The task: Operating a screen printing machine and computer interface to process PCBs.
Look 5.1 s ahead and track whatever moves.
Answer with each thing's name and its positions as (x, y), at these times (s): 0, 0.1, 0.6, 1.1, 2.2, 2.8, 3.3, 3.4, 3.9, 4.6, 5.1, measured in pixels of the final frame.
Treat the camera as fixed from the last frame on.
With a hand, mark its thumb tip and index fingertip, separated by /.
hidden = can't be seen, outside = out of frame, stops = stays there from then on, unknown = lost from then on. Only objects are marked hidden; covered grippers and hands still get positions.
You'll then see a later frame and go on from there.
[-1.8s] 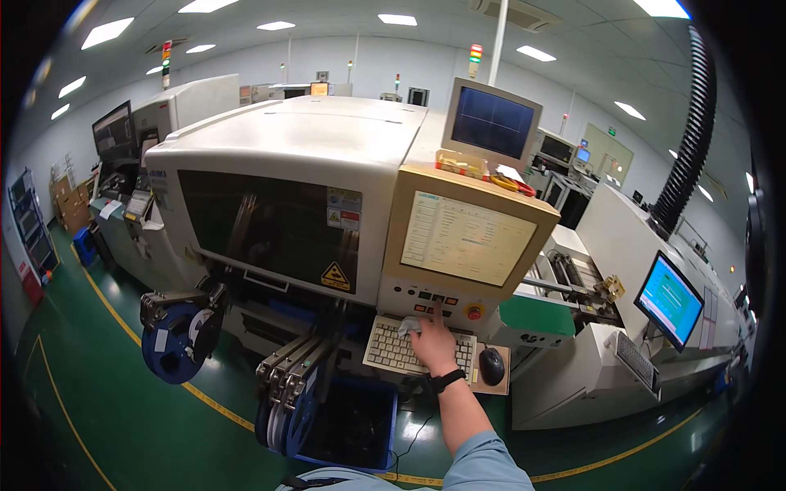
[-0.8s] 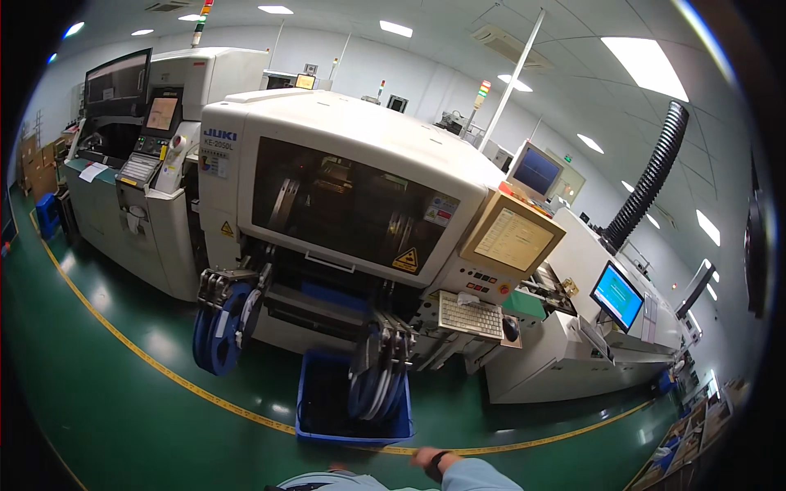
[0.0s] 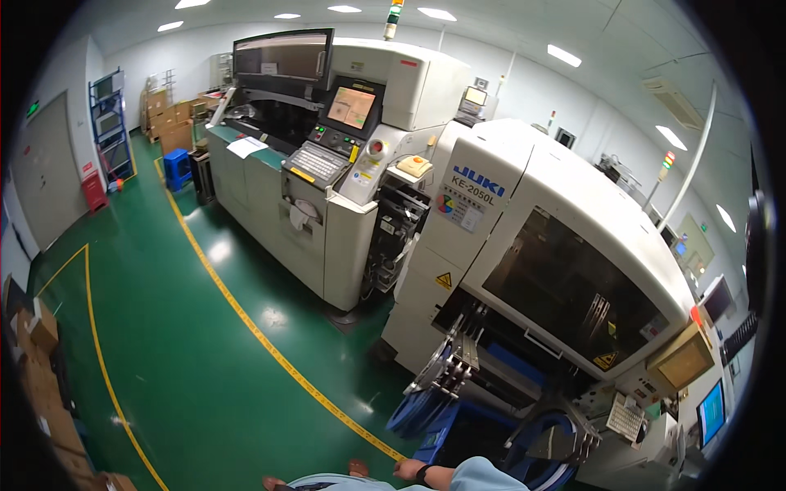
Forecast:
left hand: outside outside (157, 369)/(158, 368) (146, 370)/(147, 371) (117, 269)/(118, 273) (116, 242)/(116, 245) (125, 191)/(125, 194) (125, 190)/(126, 192) (121, 193)/(121, 194) (143, 155)/(142, 157) (156, 151)/(154, 154)
right hand: (392, 473)/(395, 469) (386, 472)/(389, 467) (343, 477)/(348, 477) (326, 421)/(333, 424) (237, 266)/(242, 272) (198, 186)/(200, 188) (181, 221)/(184, 225) (180, 211)/(183, 215) (175, 170)/(177, 173) (170, 162)/(172, 164) (179, 157)/(181, 159)

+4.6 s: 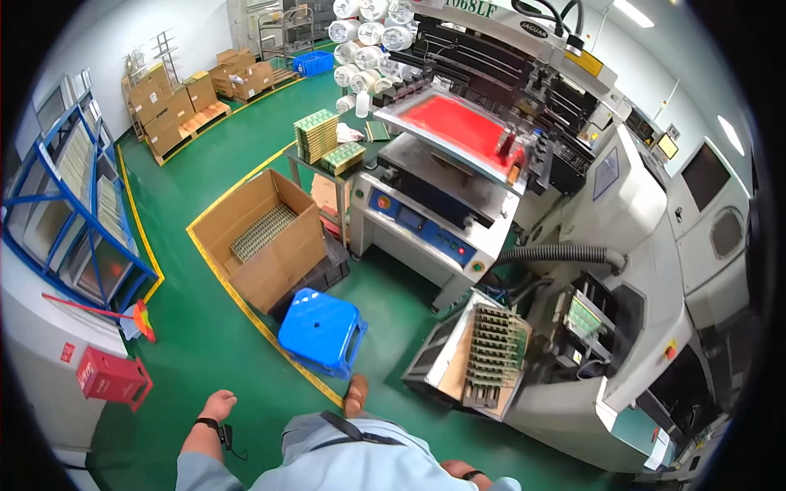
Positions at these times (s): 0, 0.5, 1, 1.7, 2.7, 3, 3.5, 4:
left hand: (234, 400)/(232, 398) (251, 345)/(246, 346) (297, 325)/(295, 333) (294, 289)/(296, 295) (391, 224)/(406, 221) (404, 224)/(416, 224) (394, 224)/(404, 224) (352, 172)/(356, 166)
right hand: (438, 465)/(439, 461) (433, 422)/(434, 419) (450, 323)/(449, 325) (451, 336)/(445, 339) (434, 247)/(433, 230) (416, 236)/(414, 221) (421, 230)/(419, 218) (464, 214)/(468, 212)

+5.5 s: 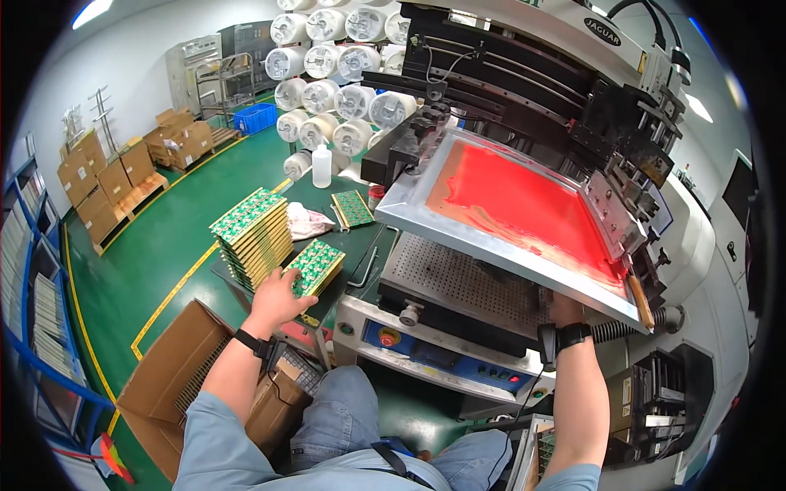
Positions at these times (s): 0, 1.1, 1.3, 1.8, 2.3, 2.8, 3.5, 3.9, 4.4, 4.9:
green printed circuit board: hidden (574, 357) (556, 367) (575, 363) (575, 363) (575, 363) (575, 363) (575, 363) (575, 363) (589, 354)
green printed circuit board: (312, 266) (322, 268) (327, 249) (456, 266) hidden hidden hidden hidden hidden hidden
left hand: (312, 300)/(297, 272) (305, 296)/(289, 266) (304, 285)/(292, 253) (441, 271)/(454, 236) (473, 246)/(484, 218) (450, 245)/(458, 225) (438, 239)/(441, 225) (375, 237)/(378, 221) (314, 282)/(311, 261) (303, 255)/(299, 227)
right hand: (542, 288)/(548, 274) (598, 361)/(594, 364) (579, 364)/(576, 366) (586, 331)/(585, 324) (530, 302)/(546, 282) (526, 307)/(543, 287) (528, 307)/(547, 285) (586, 356)/(597, 342) (517, 398)/(536, 392) (548, 380)/(543, 375)

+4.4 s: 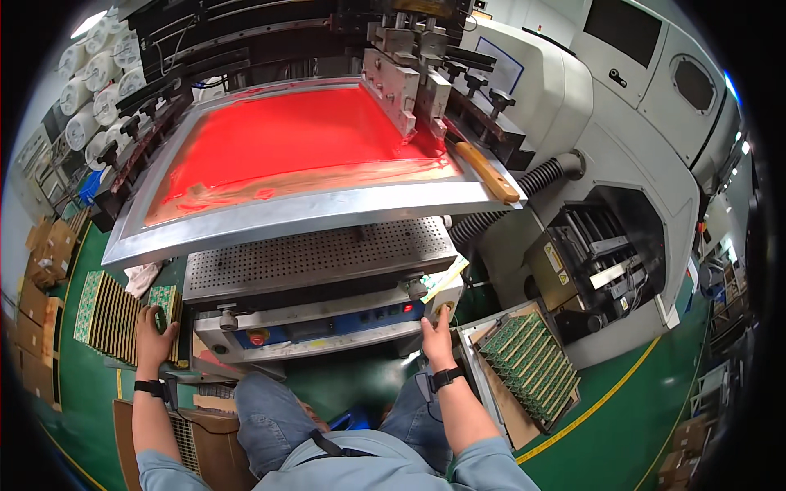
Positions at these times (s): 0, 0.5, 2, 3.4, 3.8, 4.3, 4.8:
green printed circuit board: (445, 279) (455, 260) (621, 252) (626, 261) stops
left hand: (168, 326)/(155, 310) (139, 312)/(123, 289) (131, 303)/(119, 279) stops
right hand: (426, 320)/(445, 304) (438, 296)/(430, 292) (630, 274)/(626, 268) (574, 285)/(555, 295) (549, 288)/(533, 314) (558, 296)/(541, 332) (562, 305)/(542, 341)

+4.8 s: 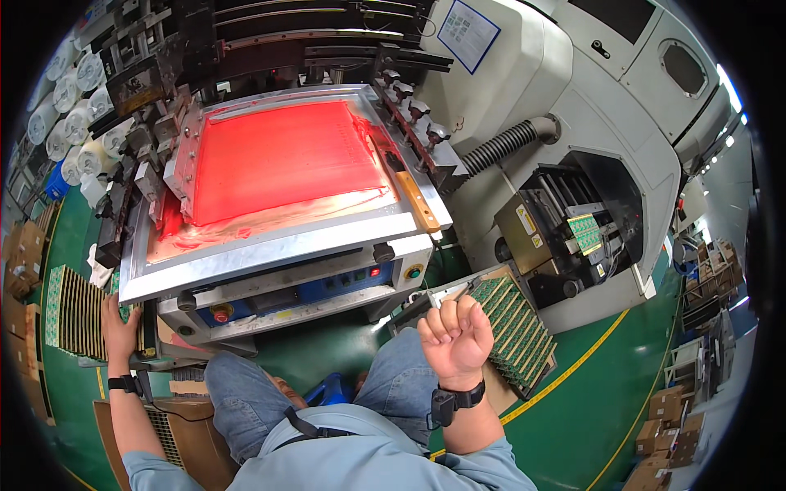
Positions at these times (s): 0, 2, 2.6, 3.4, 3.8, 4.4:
left hand: (131, 312)/(111, 295) (150, 333)/(125, 317) (151, 330)/(128, 316) unknown
right hand: (481, 303)/(466, 328) (366, 261)/(369, 252) (347, 200)/(351, 180) (330, 174)/(332, 162) (338, 186)/(337, 170) (458, 179)/(454, 178)

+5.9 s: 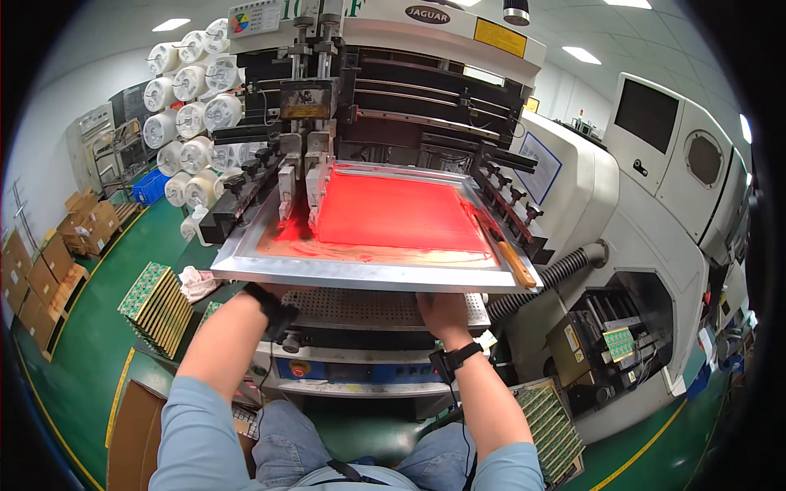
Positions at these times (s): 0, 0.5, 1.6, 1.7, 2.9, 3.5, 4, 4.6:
green printed circuit board: (486, 340) (486, 340) (486, 340) (486, 340) (486, 340) (492, 329) (562, 333) (650, 325)
left hand: (324, 282)/(326, 247) (338, 257)/(342, 228) (318, 248)/(327, 235) (309, 249)/(321, 237) (218, 332)/(206, 312) (197, 311)/(185, 288) (189, 305)/(178, 285) (194, 309)/(184, 288)
right hand: (418, 294)/(430, 277) (407, 298)/(426, 278) (407, 299)/(424, 275) (407, 299)/(423, 276) (459, 383)/(468, 373) (473, 356)/(465, 352) (539, 385)/(533, 381) (633, 370)/(629, 366)

